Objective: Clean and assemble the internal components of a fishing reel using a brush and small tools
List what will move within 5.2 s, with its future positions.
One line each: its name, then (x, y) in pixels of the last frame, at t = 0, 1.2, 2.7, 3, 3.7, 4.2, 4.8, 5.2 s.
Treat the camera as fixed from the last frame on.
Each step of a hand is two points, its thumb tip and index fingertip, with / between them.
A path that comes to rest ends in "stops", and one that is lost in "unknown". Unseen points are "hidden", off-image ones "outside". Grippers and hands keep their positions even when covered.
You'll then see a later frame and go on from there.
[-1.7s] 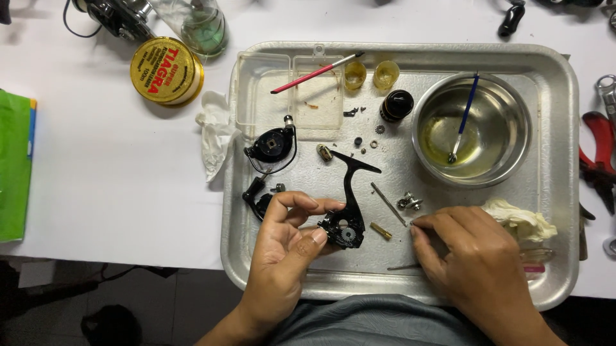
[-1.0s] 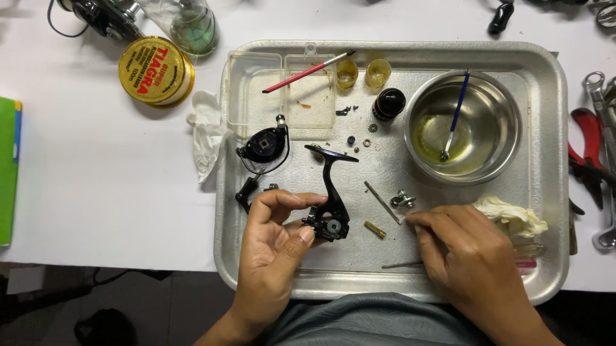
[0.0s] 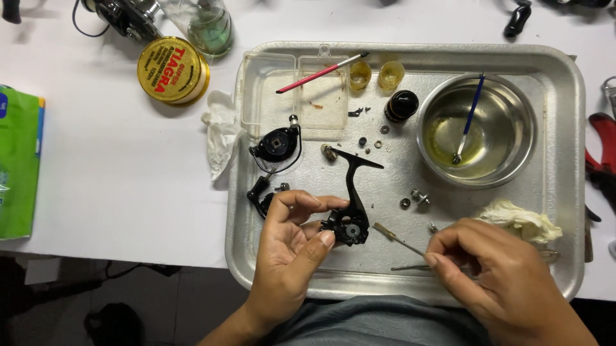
black fishing reel body: (350, 221) (364, 231) (367, 229) (361, 225) (353, 227) (377, 243) (397, 265) (400, 270)
thin steel reel shaft: (409, 247) (392, 256) (398, 256) (403, 249) (511, 220) (530, 216) (432, 222) (415, 216)
left hand: (328, 234)/(318, 210) (348, 251)/(328, 219) (349, 242)/(330, 218) (338, 236)/(322, 213) (343, 243)/(321, 210) (368, 262)/(369, 234) (384, 268)/(386, 232) (383, 257)/(390, 226)
right hand: (430, 259)/(433, 262) (414, 264)/(421, 273) (421, 263)/(426, 274) (434, 263)/(439, 271) (499, 237)/(489, 233) (526, 227)/(514, 214) (445, 206)/(436, 209) (418, 203)/(420, 206)

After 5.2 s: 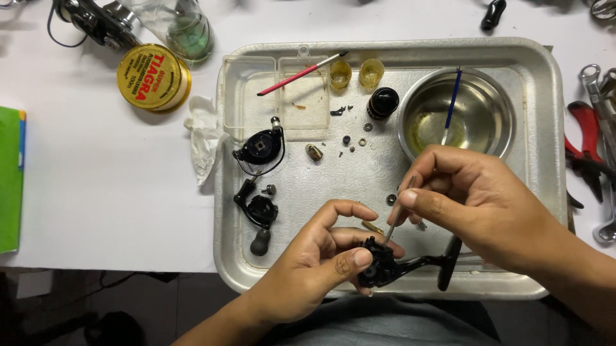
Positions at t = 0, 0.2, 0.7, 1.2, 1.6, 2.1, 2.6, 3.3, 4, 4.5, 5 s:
black fishing reel body: (384, 266) (384, 269) (384, 273) (384, 267) (385, 261) (384, 261) (384, 261) (381, 260) (347, 221) (361, 227) (369, 226)
thin steel reel shaft: (398, 211) (394, 215) (390, 218) (390, 220) (386, 224) (382, 227) (381, 224) (376, 216) (315, 189) (324, 197) (331, 197)
small silver slider block: (422, 226) (422, 226) (422, 226) (422, 226) (422, 226) (422, 226) (422, 226) (422, 226) (422, 226) (419, 235) (417, 243)
left hand: (367, 254)/(374, 223) (369, 253)/(372, 226) (369, 248)/(374, 231) (371, 248)/(371, 226) (369, 247)/(371, 220) (368, 246)/(371, 220) (368, 247)/(374, 220) (365, 246)/(384, 232) (325, 222)/(336, 203) (339, 229)/(340, 213) (346, 229)/(349, 213)
right hand: (400, 198)/(403, 202) (393, 203)/(400, 209) (388, 207)/(401, 215) (387, 210)/(402, 216) (382, 215)/(395, 223) (380, 220)/(394, 228) (378, 213)/(387, 222) (380, 199)/(381, 205) (414, 222)/(419, 213) (425, 232)/(424, 221) (420, 252)/(423, 239)

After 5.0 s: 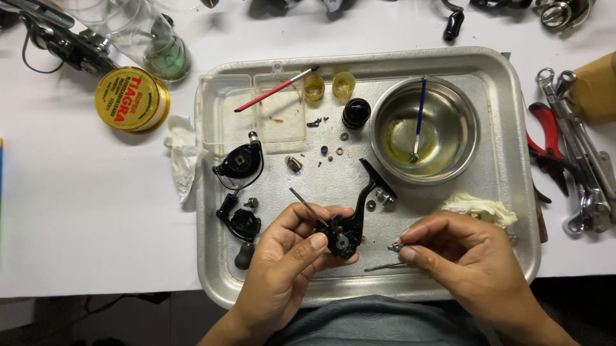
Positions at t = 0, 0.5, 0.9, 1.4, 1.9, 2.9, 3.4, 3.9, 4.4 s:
black fishing reel body: (346, 233) (349, 233) (349, 234) (351, 234) (346, 230) (353, 228) (370, 268) (371, 269) (365, 231)
thin steel reel shaft: (309, 207) (316, 212) (319, 214) (317, 213) (318, 219) (316, 213) (358, 221) (374, 225) (381, 196)
small silver slider block: (395, 246) (367, 247) (352, 248) (350, 245) (352, 243) (354, 238) (361, 277) (361, 279) hidden
left hand: (324, 237)/(327, 221) (333, 243)/(333, 227) (336, 244)/(335, 228) (333, 243)/(334, 227) (341, 248)/(334, 231) (336, 242)/(335, 226) (349, 252)/(364, 240) (357, 252)/(369, 239) (347, 235)/(355, 211)
right hand: (401, 254)/(404, 242) (378, 255)/(378, 248) (362, 255)/(362, 248) (374, 245)/(372, 239) (358, 247)/(362, 243) (361, 243)/(369, 243) (408, 191)/(400, 178) (381, 209)/(379, 200) (394, 179)/(397, 175)

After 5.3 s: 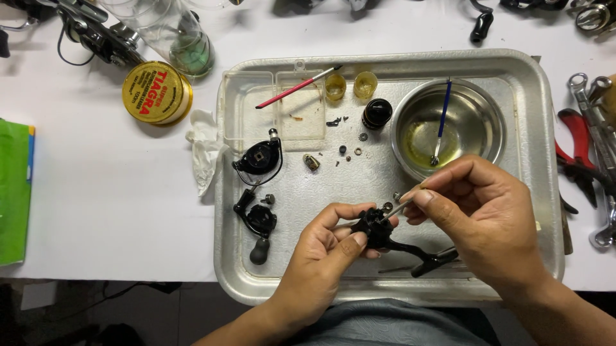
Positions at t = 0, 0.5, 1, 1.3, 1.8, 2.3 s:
thin steel reel shaft: (405, 202) (410, 204) (416, 213) (417, 212) (416, 220) (416, 212)
right hand: (418, 197)/(426, 191) (419, 206)/(427, 198) (426, 210)/(437, 205) (428, 210)/(441, 206) (426, 223)/(444, 222) (426, 209)/(439, 209)

